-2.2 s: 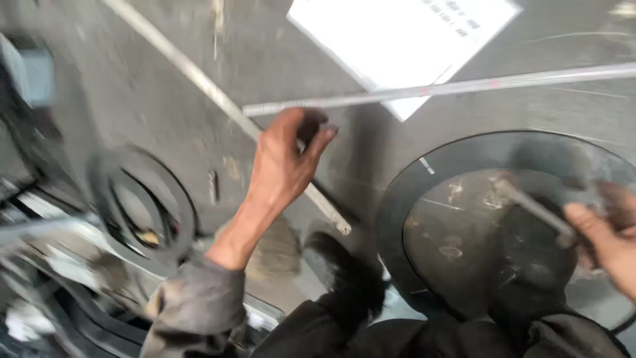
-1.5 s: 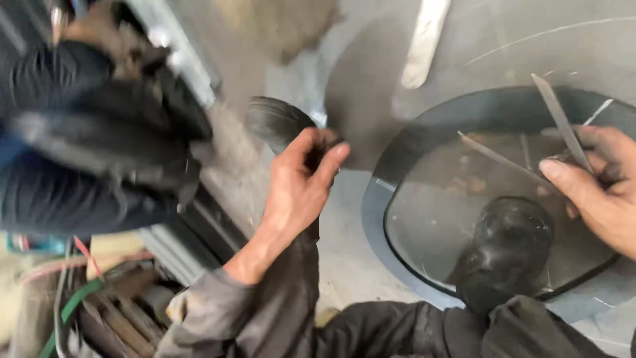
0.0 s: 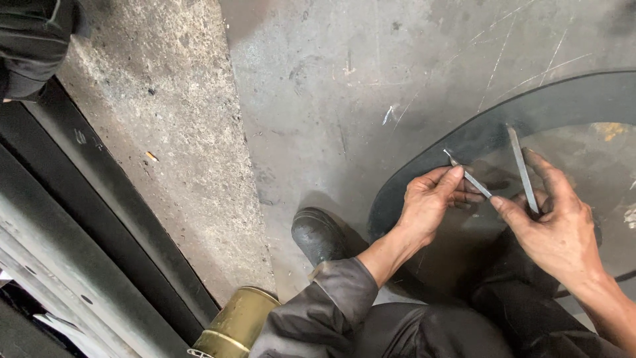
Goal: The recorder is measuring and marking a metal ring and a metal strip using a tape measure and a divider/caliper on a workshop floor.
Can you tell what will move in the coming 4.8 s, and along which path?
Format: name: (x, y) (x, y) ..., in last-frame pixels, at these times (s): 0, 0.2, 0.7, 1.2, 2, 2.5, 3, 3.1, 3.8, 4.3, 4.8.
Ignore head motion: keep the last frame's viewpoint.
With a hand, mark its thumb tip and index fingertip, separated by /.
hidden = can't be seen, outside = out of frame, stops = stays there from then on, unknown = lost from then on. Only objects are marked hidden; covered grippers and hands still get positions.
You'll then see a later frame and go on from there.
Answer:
metal divider caliper: (505, 184) (505, 184) (506, 184) (506, 185) (504, 183) (506, 186) (569, 174) (574, 168) stops
left hand: (458, 170)/(472, 177) (458, 169)/(472, 177) (458, 170)/(472, 177) (460, 169)/(473, 179) (457, 166)/(471, 176) (461, 167)/(472, 176) (517, 147)/(527, 152) (524, 140)/(534, 147) (523, 136)/(534, 147) stops
right hand: (500, 204)/(533, 158) (498, 202)/(531, 155) (499, 202)/(531, 156) (500, 203)/(536, 156) (497, 197)/(529, 153) (496, 199)/(533, 159) (556, 190)/(607, 141) (567, 182)/(619, 132) (565, 178)/(613, 129) (569, 178)/(619, 123) (567, 176)/(616, 132)

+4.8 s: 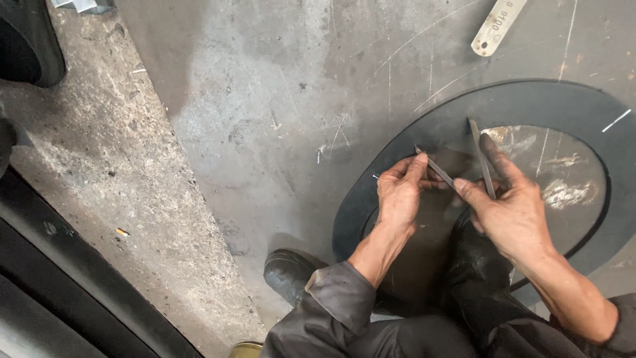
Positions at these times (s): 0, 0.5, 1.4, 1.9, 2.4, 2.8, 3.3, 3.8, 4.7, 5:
metal divider caliper: (464, 172) (489, 175) (526, 150) (530, 154) (529, 160) (587, 157) (596, 153) (602, 155) (602, 156) (622, 162)
left hand: (422, 154)/(435, 161) (446, 148)/(454, 151) (482, 123)/(492, 131) (485, 122)/(493, 133) (490, 122)/(496, 135) (552, 117)/(555, 125) (558, 114)/(559, 123) (567, 111)/(567, 125) (573, 111)/(572, 124) (598, 116)/(594, 126)
right hand: (457, 185)/(486, 140) (485, 187)/(521, 136) (521, 165)/(561, 118) (525, 164)/(563, 122) (530, 173)/(564, 135) (586, 174)/outside (595, 169)/outside (607, 168)/outside (603, 170)/outside (618, 179)/outside

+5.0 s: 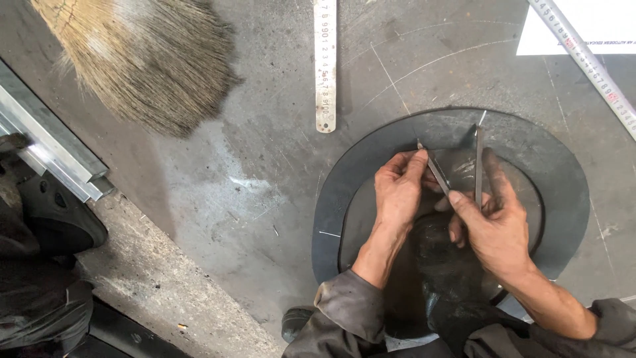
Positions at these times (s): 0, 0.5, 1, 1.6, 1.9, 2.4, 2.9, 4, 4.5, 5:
metal divider caliper: (461, 179) (464, 178) (462, 182) (458, 177) (459, 176) (470, 179) (441, 189) (421, 190) (414, 187) (420, 186)
left hand: (422, 151)/(432, 155) (426, 150)/(435, 154) (424, 148)/(433, 153) (422, 137)/(431, 145) (423, 137)/(433, 145) (425, 143)/(435, 152) (394, 163)/(405, 165) (375, 167)/(386, 170) (369, 163)/(382, 166) (372, 168)/(384, 172)
right hand: (456, 198)/(491, 153) (461, 194)/(493, 151) (478, 185)/(491, 155) (476, 178)/(484, 151) (478, 174)/(486, 150) (487, 175)/(492, 152) (456, 188)/(461, 160) (432, 186)/(435, 160) (426, 184)/(433, 159) (429, 178)/(435, 155)

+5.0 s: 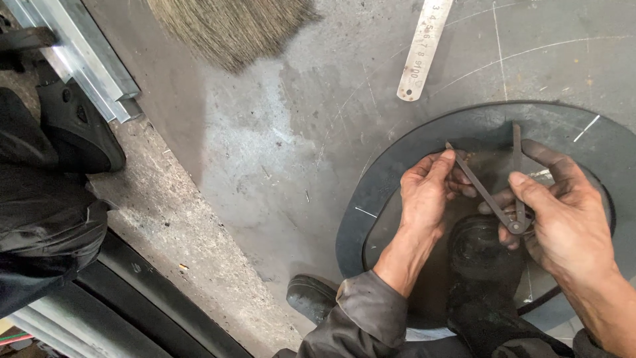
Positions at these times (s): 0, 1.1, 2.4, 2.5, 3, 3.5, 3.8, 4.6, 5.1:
metal divider caliper: (500, 184) (437, 198) (435, 195) (434, 195) (442, 194) (442, 198) (410, 216) stops
left hand: (449, 152)/(459, 160) (390, 174)/(402, 175) (387, 173)/(399, 174) (387, 173)/(399, 175) (390, 175)/(403, 180) (388, 184)/(400, 183) (365, 206)/(377, 207) (362, 207)/(374, 208) (363, 209)/(378, 211)
right hand: (518, 177)/(526, 153) (448, 199)/(456, 164) (445, 189)/(454, 163) (444, 189)/(453, 164) (450, 185)/(463, 159) (453, 191)/(464, 161) (413, 213)/(420, 180) (412, 212)/(418, 182) (410, 211)/(413, 184)

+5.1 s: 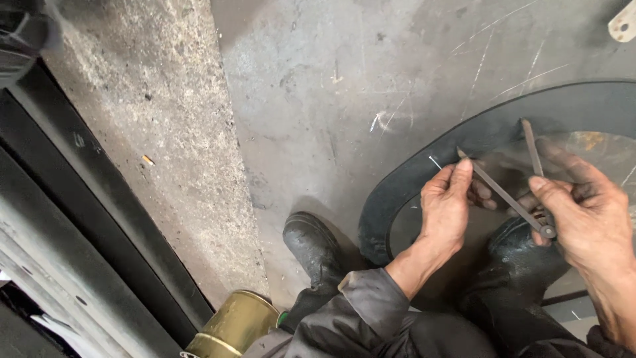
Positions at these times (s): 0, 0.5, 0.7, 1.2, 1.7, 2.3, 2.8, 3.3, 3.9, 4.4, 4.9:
metal divider caliper: (521, 187) (520, 187) (520, 188) (518, 187) (523, 187) (526, 190) (469, 223) (456, 221) (448, 217) stops
left hand: (466, 162)/(482, 171) (467, 164)/(483, 176) (467, 165)/(482, 176) (466, 163)/(483, 174) (469, 164)/(487, 175) (472, 167)/(492, 178) (427, 196)/(442, 212) (417, 194)/(432, 209) (412, 190)/(426, 205) stops
right hand: (534, 182)/(541, 153) (534, 182)/(544, 151) (533, 183)/(542, 149) (534, 182)/(543, 153) (537, 176)/(548, 145) (542, 179)/(552, 147) (483, 215)/(487, 181) (468, 212)/(474, 179) (464, 212)/(470, 180) stops

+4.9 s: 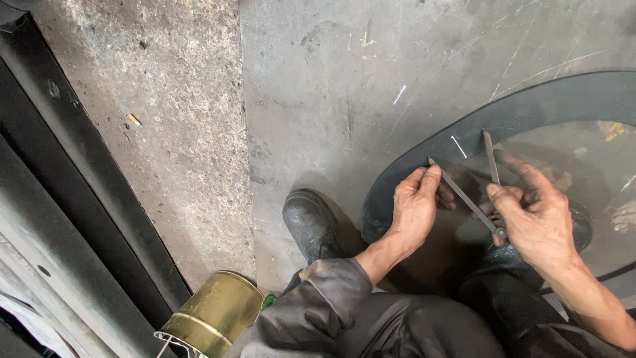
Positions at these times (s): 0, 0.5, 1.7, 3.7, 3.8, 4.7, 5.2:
metal divider caliper: (480, 191) (480, 190) (491, 191) (317, 86) stops
tape measure: hidden hidden hidden hidden (543, 161) (428, 161) (427, 158)
left hand: (435, 167)/(447, 185) (435, 167)/(449, 184) (442, 171)/(455, 186) (426, 91)/(408, 64) (482, 148)/(482, 119) (404, 177)/(399, 172) (403, 177)/(397, 172)

